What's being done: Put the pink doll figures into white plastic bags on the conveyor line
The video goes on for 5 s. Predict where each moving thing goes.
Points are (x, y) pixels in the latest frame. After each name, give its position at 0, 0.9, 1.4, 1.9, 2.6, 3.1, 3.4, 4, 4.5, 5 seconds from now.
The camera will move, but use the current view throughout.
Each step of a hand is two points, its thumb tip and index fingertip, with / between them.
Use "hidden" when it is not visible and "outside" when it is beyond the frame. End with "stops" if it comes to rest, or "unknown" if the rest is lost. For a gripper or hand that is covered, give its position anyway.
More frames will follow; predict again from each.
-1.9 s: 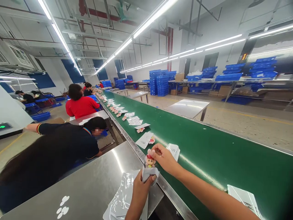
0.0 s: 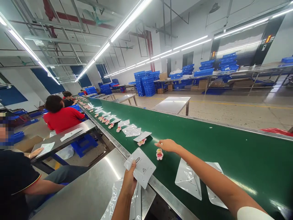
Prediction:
pink doll figure: (159, 154) (163, 170) hidden hidden hidden hidden hidden hidden hidden hidden
white plastic bag: (141, 167) (161, 181) (173, 173) (231, 182) stops
pink doll figure: (141, 142) (141, 142) (141, 142) (141, 142) (170, 161) (166, 161) hidden hidden hidden hidden
white plastic bag: (142, 136) (142, 136) (142, 136) (155, 147) (159, 170) (165, 171) (176, 168) hidden hidden hidden
pink doll figure: (119, 130) (119, 130) (119, 130) (119, 130) (119, 130) (119, 130) (119, 130) (119, 130) (119, 130) (149, 154)
white plastic bag: (129, 129) (129, 129) (129, 129) (129, 129) (129, 129) (129, 129) (129, 129) (156, 145) (154, 147) (146, 166)
left hand: (137, 160)/(137, 157) (167, 182)/(164, 176) (163, 169)/(165, 162) (149, 150)/(154, 148) (158, 165)/(160, 165) (168, 175)/(167, 171) (183, 180)/(182, 173) (158, 152)/(158, 149) (147, 155)/(144, 146) (145, 162)/(146, 161)
right hand: (155, 147)/(158, 149) (164, 173)/(160, 169) (173, 166)/(180, 173) (171, 150)/(167, 142) (168, 151)/(172, 156) (164, 158)/(166, 159) (172, 179)/(170, 177) (177, 152)/(173, 143) (160, 150)/(161, 153) (145, 145)/(150, 149)

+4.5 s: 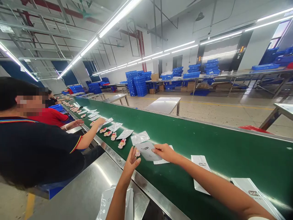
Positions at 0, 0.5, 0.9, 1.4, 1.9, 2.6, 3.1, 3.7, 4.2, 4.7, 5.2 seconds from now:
pink doll figure: (137, 153) (142, 156) (146, 158) hidden hidden hidden hidden hidden hidden hidden hidden
white plastic bag: (147, 150) (139, 172) (147, 171) (160, 175) (172, 165) outside stops
white plastic bag: (164, 158) (164, 158) (164, 158) (164, 158) (204, 165) (142, 184) (158, 187) (174, 185) hidden hidden hidden
pink doll figure: (122, 144) (122, 144) (122, 144) (122, 144) (122, 144) (146, 162) (156, 168) hidden hidden hidden hidden
white plastic bag: (140, 137) (140, 137) (140, 137) (140, 137) (140, 137) (140, 137) (140, 137) (186, 162) (180, 148) (152, 179) (170, 187)
pink doll figure: (114, 136) (114, 136) (114, 136) (114, 136) (114, 136) (114, 136) (114, 136) (114, 136) (114, 136) (156, 166) hidden
left hand: (139, 158)/(136, 148) (138, 165)/(139, 164) (150, 170)/(149, 166) (161, 172)/(159, 171) (169, 153)/(168, 151) (139, 168)/(139, 167) (160, 178)/(158, 173) (167, 166)/(167, 171) (168, 156)/(164, 146) (149, 168)/(148, 166) (167, 175)/(164, 170)
right hand: (153, 151)/(154, 155) (138, 147)/(143, 150) (144, 146)/(147, 149) (167, 158)/(162, 158) (192, 158)/(191, 154) (143, 154)/(149, 156) (154, 159)/(157, 161) (178, 162)/(175, 153) (179, 140)/(180, 140) (149, 155)/(155, 155) (159, 162)/(162, 162)

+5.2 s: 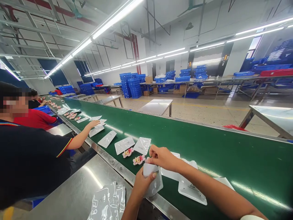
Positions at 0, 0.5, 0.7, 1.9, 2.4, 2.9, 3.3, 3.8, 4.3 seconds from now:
white plastic bag: (152, 177) (162, 167) (169, 157) (198, 171) stops
white plastic bag: (170, 170) (180, 172) (184, 175) (151, 189) (159, 193) (159, 192) (137, 152) (180, 161) (180, 161)
pink doll figure: (139, 159) (139, 159) (139, 159) (165, 178) (159, 173) hidden hidden hidden hidden
white plastic bag: (142, 145) (142, 145) (142, 145) (142, 145) (142, 145) (142, 145) (181, 169) (203, 178) (197, 212)
left hand: (155, 171)/(153, 167) (159, 156)/(160, 160) (162, 150)/(161, 148) (154, 184)/(152, 182) (165, 196)/(162, 189) (161, 190)/(162, 187) (139, 144)/(139, 144) (195, 202)/(189, 162) outside/(198, 218)
right hand: (148, 159)/(151, 159) (175, 169)/(169, 163) (182, 166)/(178, 161) (165, 170)/(167, 171) (158, 182)/(159, 179) (162, 185)/(158, 184) (180, 168)/(173, 156) (211, 186)/(206, 188) (196, 205)/(185, 202)

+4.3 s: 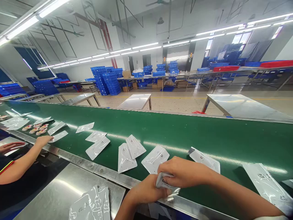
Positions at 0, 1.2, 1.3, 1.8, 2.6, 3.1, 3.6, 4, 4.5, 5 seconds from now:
white plastic bag: (166, 182) (144, 185) (146, 187) (141, 170) (149, 157) (153, 166) (153, 166) hidden hidden hidden
white plastic bag: (96, 136) (96, 136) (96, 136) (96, 136) (116, 140) (106, 146) (92, 157) (88, 161) (60, 214) hidden
white plastic bag: (85, 127) (85, 127) (85, 127) (85, 127) (85, 127) (98, 127) (102, 130) (86, 138) (52, 207) outside
left hand: (170, 192)/(171, 187) (149, 192)/(150, 184) (151, 195)/(150, 187) (143, 173)/(146, 168) (113, 144)/(109, 142) (102, 150)/(101, 150) (88, 161)/(87, 161) (82, 165)/(81, 160) (61, 186)/(65, 181) (74, 198)/(75, 192)
right hand: (168, 178)/(161, 179) (148, 178)/(154, 176) (146, 180)/(151, 177) (141, 186)/(143, 178) (144, 144)/(144, 141) (113, 131)/(113, 129) (109, 130)/(110, 129) (99, 135)/(98, 131) (82, 177)/(81, 164) (92, 190)/(90, 186)

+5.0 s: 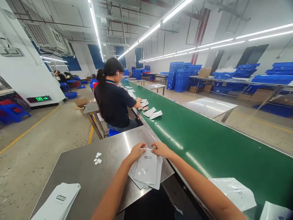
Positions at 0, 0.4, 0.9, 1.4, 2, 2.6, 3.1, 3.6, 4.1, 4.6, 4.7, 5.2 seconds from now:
white plastic bag: (146, 166) (147, 163) (147, 155) stops
white plastic bag: (57, 202) (57, 202) (57, 202) (45, 213) outside (82, 216) outside (111, 183) (131, 175) (144, 166) (144, 166) (149, 154)
pink doll figure: hidden (142, 114) (142, 114) (142, 114) (142, 114) (142, 114) (142, 114) (142, 114) (142, 114) (142, 114) (142, 114) (167, 132)
left hand: (146, 147)/(146, 144) (170, 198)/(171, 187) (151, 183)/(154, 175) (72, 201)/(69, 192) (94, 215)/(100, 205) (81, 214)/(82, 208) (72, 218)/(75, 213) (114, 183)/(117, 183) (138, 175)/(137, 182) (148, 175)/(147, 173) (148, 172)/(147, 172) (153, 160)/(150, 162)
right hand: (153, 151)/(151, 148) (148, 151)/(146, 147) (136, 155)/(137, 154) (130, 152)/(129, 150) (96, 202)/(100, 200) (107, 188)/(103, 177) (119, 217)/(111, 200) (132, 180)/(130, 182) (141, 165)/(139, 168) (146, 154)/(144, 157) (154, 137)/(152, 140) (166, 127)/(170, 130)

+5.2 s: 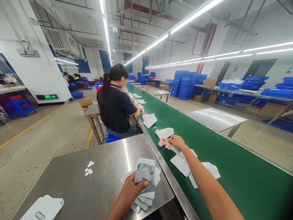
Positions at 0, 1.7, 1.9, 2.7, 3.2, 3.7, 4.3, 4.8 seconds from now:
white plastic bag: (145, 174) (194, 172) (194, 172) hidden hidden hidden hidden hidden
pink doll figure: (162, 142) (162, 142) (162, 142) (162, 142) (162, 142) (162, 142) (162, 142) outside
white plastic bag: (43, 210) outside outside outside outside outside (143, 206) outside
left hand: (150, 180)/(146, 182) outside/(47, 207) outside outside outside outside (147, 218)/(143, 218) outside

